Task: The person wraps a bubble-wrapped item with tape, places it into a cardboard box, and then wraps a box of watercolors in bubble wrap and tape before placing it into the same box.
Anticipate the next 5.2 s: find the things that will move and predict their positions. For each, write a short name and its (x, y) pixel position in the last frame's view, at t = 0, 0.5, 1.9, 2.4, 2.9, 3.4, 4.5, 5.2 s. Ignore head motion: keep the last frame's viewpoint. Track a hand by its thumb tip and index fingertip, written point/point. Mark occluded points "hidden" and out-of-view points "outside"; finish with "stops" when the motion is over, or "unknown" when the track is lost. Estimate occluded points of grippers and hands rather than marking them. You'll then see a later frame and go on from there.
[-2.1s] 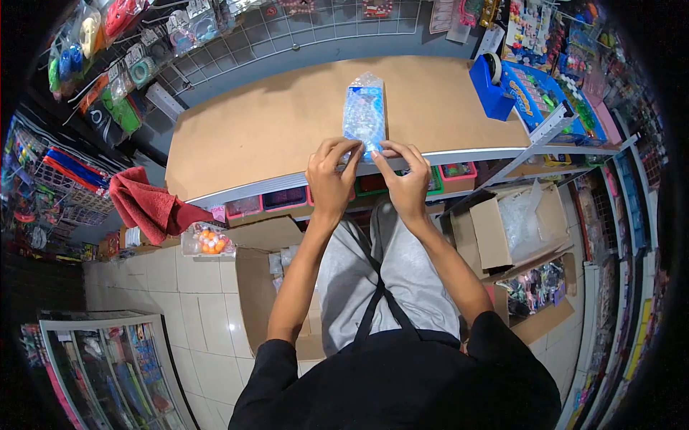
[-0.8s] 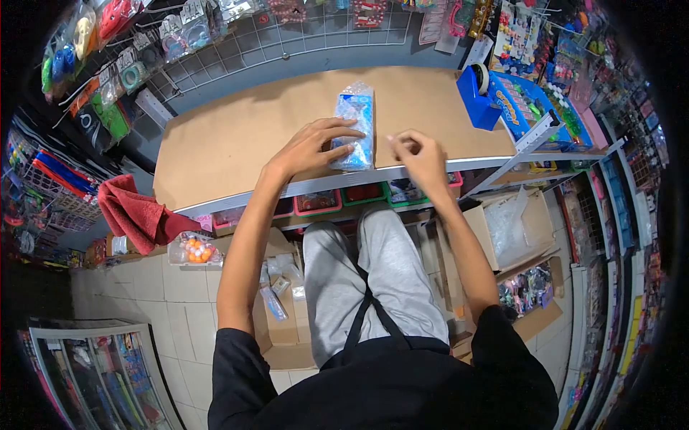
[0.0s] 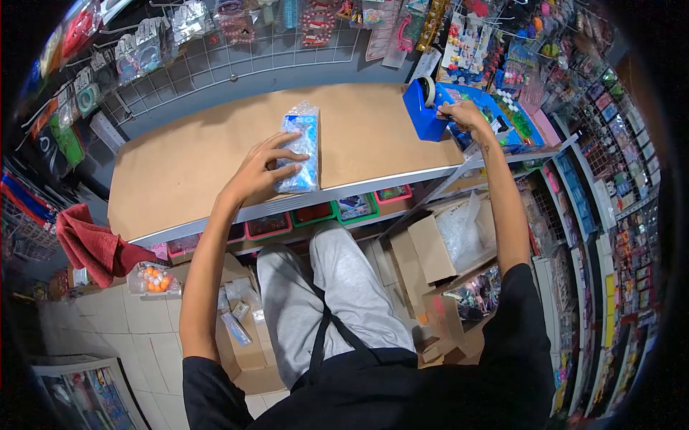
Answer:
bubble-wrapped blue box: (299, 152) (298, 151) (299, 151) (297, 151) (296, 152) (296, 152) (297, 151) (275, 163)
left hand: (297, 171)/(304, 160) (297, 171)/(303, 159) (297, 170)/(303, 159) (296, 168)/(299, 159) (297, 165)/(303, 157) (293, 168)/(301, 157) (296, 175)/(294, 145) (227, 206)/(234, 182)
right hand: (438, 108)/(441, 118) (442, 110)/(443, 117) (431, 136)/(430, 134) (303, 163)/(301, 166) (300, 168)/(302, 167) (300, 169)/(304, 165) (324, 123)/(332, 124) (308, 152)/(312, 147)

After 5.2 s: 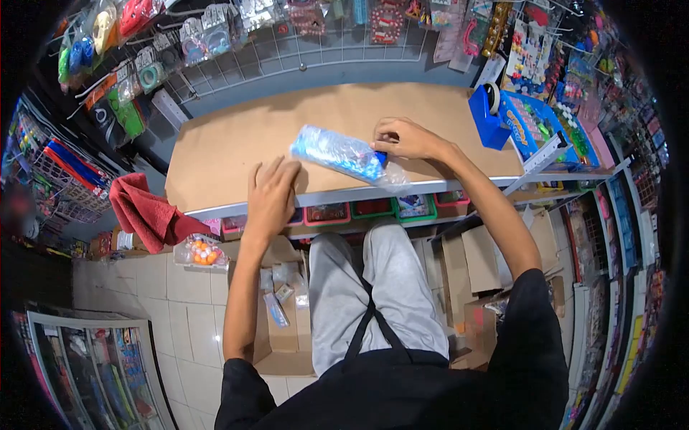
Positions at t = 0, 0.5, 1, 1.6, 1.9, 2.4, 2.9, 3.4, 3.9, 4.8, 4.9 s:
left hand: (292, 190)/(302, 167) (337, 215)/(341, 201) (338, 201)/(338, 194) (342, 192)/(337, 190) (342, 189)/(335, 188) (338, 184)/(334, 179) (343, 184)/(338, 172) (348, 181)/(345, 178) (348, 175)/(340, 168) (341, 198)/(342, 180) (340, 196)/(343, 177)
right hand: (376, 147)/(380, 143) (383, 207)/(380, 183) (373, 198)/(375, 190) (359, 189)/(362, 181) (356, 184)/(361, 176) (363, 177)/(367, 172) (374, 200)/(378, 189) (375, 189)/(377, 182) (354, 187)/(359, 170) (353, 178)/(358, 168) (353, 177)/(359, 168)

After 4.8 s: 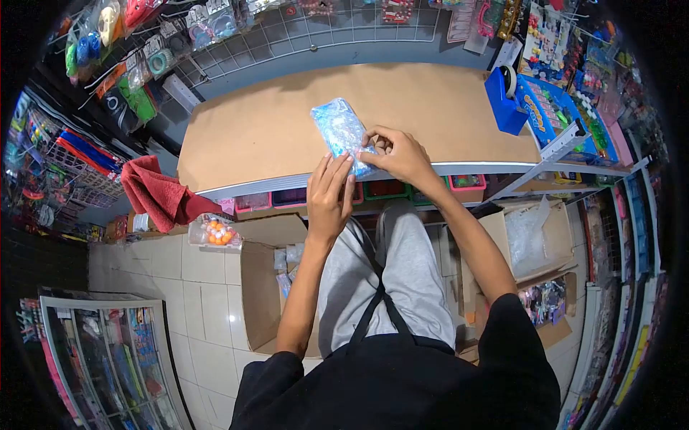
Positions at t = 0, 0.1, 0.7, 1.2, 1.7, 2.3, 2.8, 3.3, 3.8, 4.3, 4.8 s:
bubble-wrapped blue box: (343, 135) (344, 135) (347, 134) (352, 126) (353, 126) (352, 126) (354, 125) stops
left hand: (349, 177)/(350, 158) (349, 175)/(351, 156) (351, 169)/(354, 151) (353, 159)/(355, 142) (353, 159)/(355, 142) (352, 159)/(355, 142) (353, 161)/(354, 144) (356, 158)/(353, 142) (361, 154)/(354, 144) stops
right hand: (362, 157)/(368, 148) (362, 156)/(369, 148) (463, 98)/(466, 96) (517, 98)/(522, 110) (519, 107)/(524, 118) (519, 115)/(520, 123) (517, 128)/(520, 132) (405, 131)/(404, 133) (368, 141)/(369, 144) (367, 141)/(369, 141) (366, 127)/(366, 128)

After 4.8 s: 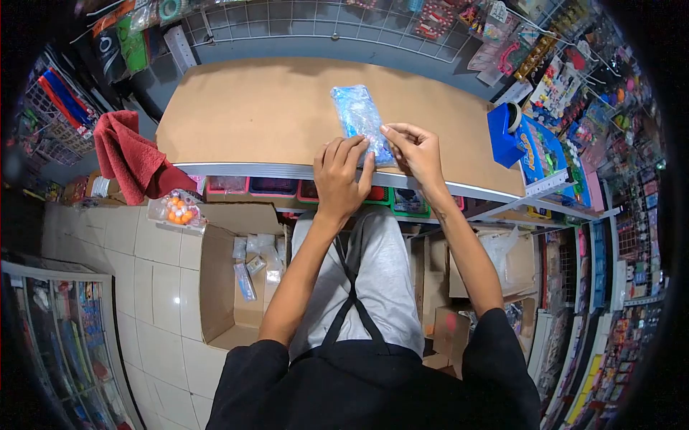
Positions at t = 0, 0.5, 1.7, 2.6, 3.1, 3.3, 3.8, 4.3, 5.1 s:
bubble-wrapped blue box: (362, 125) (363, 124) (349, 141) (245, 303) (240, 293) (241, 281) stops
left hand: (370, 155)/(367, 142) (372, 157)/(365, 143) (349, 186)/(361, 163) (236, 319)/(240, 314) (234, 313)/(241, 313) (239, 317)/(252, 319) (301, 307)/(288, 296) (280, 287)/(265, 277) (400, 105)/(401, 92)
right hand: (384, 131)/(381, 132) (375, 141)/(376, 141) (390, 129)/(391, 132) (391, 128)/(391, 129) (393, 127)/(394, 127) (394, 127)/(394, 127) (388, 133)/(389, 132) (385, 137)/(388, 138) (400, 126)/(397, 133)

